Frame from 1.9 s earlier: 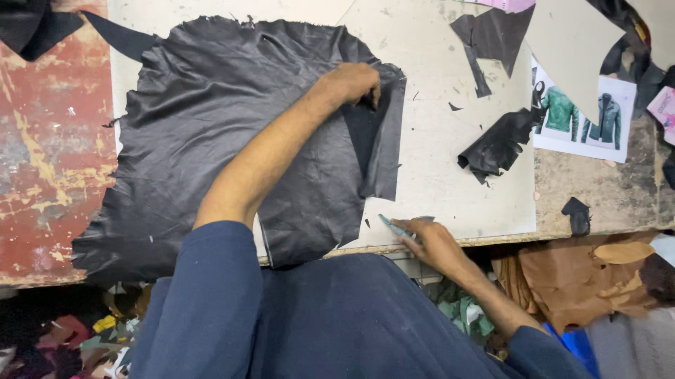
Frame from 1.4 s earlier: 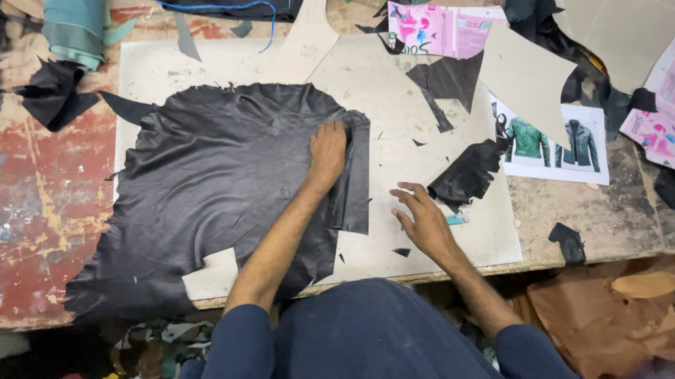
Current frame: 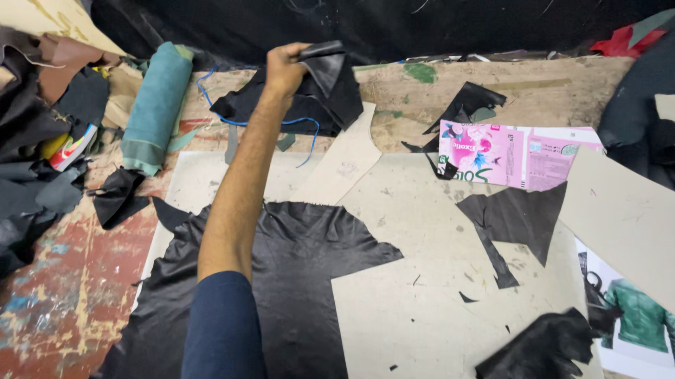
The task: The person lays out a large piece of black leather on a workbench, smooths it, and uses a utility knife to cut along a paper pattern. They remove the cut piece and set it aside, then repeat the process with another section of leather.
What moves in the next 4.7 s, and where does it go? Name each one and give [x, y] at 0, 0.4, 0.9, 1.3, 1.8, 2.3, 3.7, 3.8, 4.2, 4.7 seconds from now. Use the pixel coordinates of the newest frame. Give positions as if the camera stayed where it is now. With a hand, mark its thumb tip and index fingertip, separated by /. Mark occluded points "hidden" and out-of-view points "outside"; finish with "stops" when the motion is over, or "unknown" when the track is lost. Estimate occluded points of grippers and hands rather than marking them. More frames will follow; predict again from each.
large black leather hide: [269, 295] [269, 295] [269, 295] [269, 295] [269, 295] [269, 295] [278, 297] [283, 288] [244, 309] [500, 267]
cut black leather panel: [332, 82] [307, 95] [322, 105] [322, 105] [322, 105] [322, 105] hidden hidden hidden hidden
dark brown angular leather offcut: [517, 218] [517, 218] [517, 218] [517, 218] [554, 229] [266, 331] hidden hidden hidden hidden
ragged black leather offcut: [540, 345] [540, 345] [540, 345] [540, 345] [561, 342] [551, 282] hidden hidden hidden hidden
thin dark leather strip: [498, 261] [498, 261] [498, 261] [498, 261] [527, 271] hidden [481, 263] stops
left hand: [315, 68]/[317, 55] [279, 98]/[265, 95] [345, 218]/[328, 187] [473, 252]/[471, 220] [513, 258]/[513, 248] [246, 344]/[244, 334] outside outside outside [123, 328]/[149, 320]

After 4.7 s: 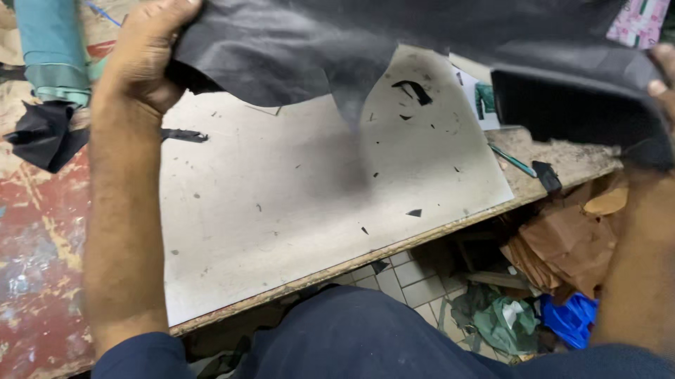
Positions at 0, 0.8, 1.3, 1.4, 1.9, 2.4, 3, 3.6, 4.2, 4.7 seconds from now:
large black leather hide: [401, 37] [377, 177] [381, 160] [378, 164] [378, 157] [388, 166] [389, 168] [379, 168] [362, 152] [346, 141]
left hand: outside/[204, 9] [243, 199]/[230, 192] [238, 193]/[223, 191] [226, 195]/[205, 193] [303, 205]/[293, 189] [335, 219]/[338, 206] [274, 224]/[257, 223] [258, 203]/[257, 208] [223, 203]/[199, 197] [218, 183]/[212, 182]
right hand: [630, 86]/[621, 57] [450, 251]/[453, 230] [333, 177]/[360, 148] [280, 199]/[301, 163] [292, 223]/[277, 198] [368, 166]/[374, 134] [349, 196]/[341, 169] [308, 200]/[307, 165] [249, 237]/[231, 206] [303, 226]/[265, 215]

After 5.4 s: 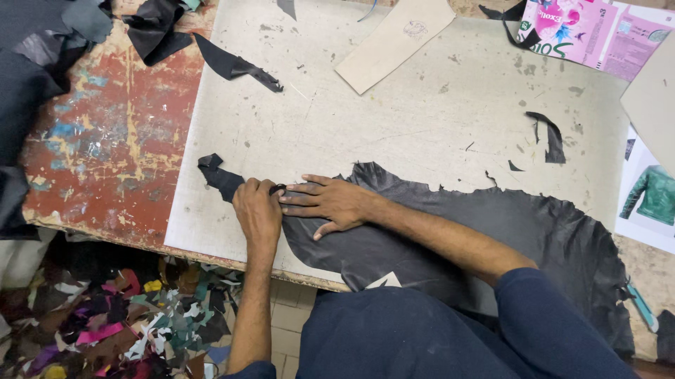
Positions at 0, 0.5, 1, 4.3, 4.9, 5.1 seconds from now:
large black leather hide: [459, 242] [451, 246] [439, 252] hidden hidden hidden
light blue utility knife: [642, 307] [642, 307] [642, 307] [642, 307] [638, 293] [636, 288]
right hand: [315, 242]/[286, 210] [392, 268]/[383, 224] [535, 250]/[558, 215] outside outside outside

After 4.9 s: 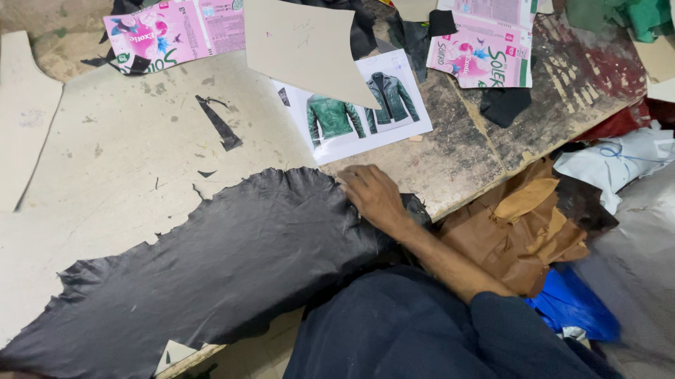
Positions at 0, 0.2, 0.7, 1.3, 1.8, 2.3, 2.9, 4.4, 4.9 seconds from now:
large black leather hide: hidden hidden [215, 273] [188, 282] [158, 303] [161, 295] [157, 298] [197, 291] [203, 288]
light blue utility knife: [354, 191] [349, 188] [354, 178] [187, 304] [171, 343] [151, 326] [148, 370] outside [163, 372]
right hand: [346, 187]/[344, 171] [357, 194]/[351, 180] [355, 184]/[357, 174] [141, 334]/[133, 312] [131, 372]/[116, 349] [113, 353]/[110, 337] outside/[110, 376] outside [167, 378]/[157, 360]

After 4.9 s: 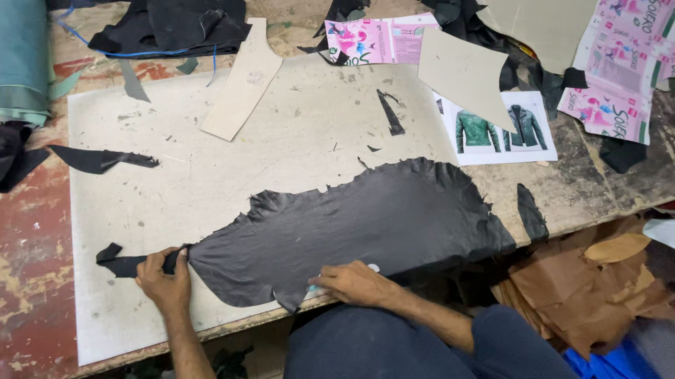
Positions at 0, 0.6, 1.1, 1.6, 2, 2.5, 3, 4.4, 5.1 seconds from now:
large black leather hide: [353, 232] [351, 234] [402, 226] [423, 227] [482, 199] [494, 173] [433, 159] outside [151, 4]
light blue utility knife: [337, 280] [405, 165] stops
left hand: [185, 251]/[179, 254] [185, 254]/[181, 256] [327, 236]/[308, 224] [387, 230]/[382, 217] [508, 242]/[494, 204] [478, 172]/[458, 141] [435, 180]/[445, 157] [247, 274]/[243, 254] outside
right hand: [322, 295]/[312, 279] [444, 203]/[457, 170] [480, 216]/[487, 207] [488, 212]/[482, 214] [522, 241]/[507, 193] [445, 269]/[454, 239] [507, 203]/[479, 196] outside [159, 7]/[184, 9]

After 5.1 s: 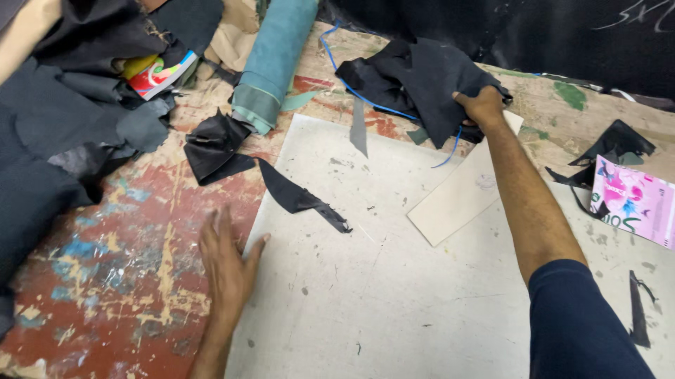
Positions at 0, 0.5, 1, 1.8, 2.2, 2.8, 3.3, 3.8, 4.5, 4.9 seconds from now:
large black leather hide: [443, 84] [494, 113] stops
long pointed black leather scrap: [298, 196] [319, 178] [445, 260] outside outside stops
black leather scrap with strap-like end: [217, 148] [276, 148] [428, 256] outside outside outside outside outside outside outside
left hand: [266, 239]/[226, 205] [292, 162]/[287, 154] [514, 312]/[521, 300] outside outside outside outside outside outside outside
right hand: [455, 94]/[471, 100] [566, 265]/[582, 243] outside outside outside outside outside outside outside outside

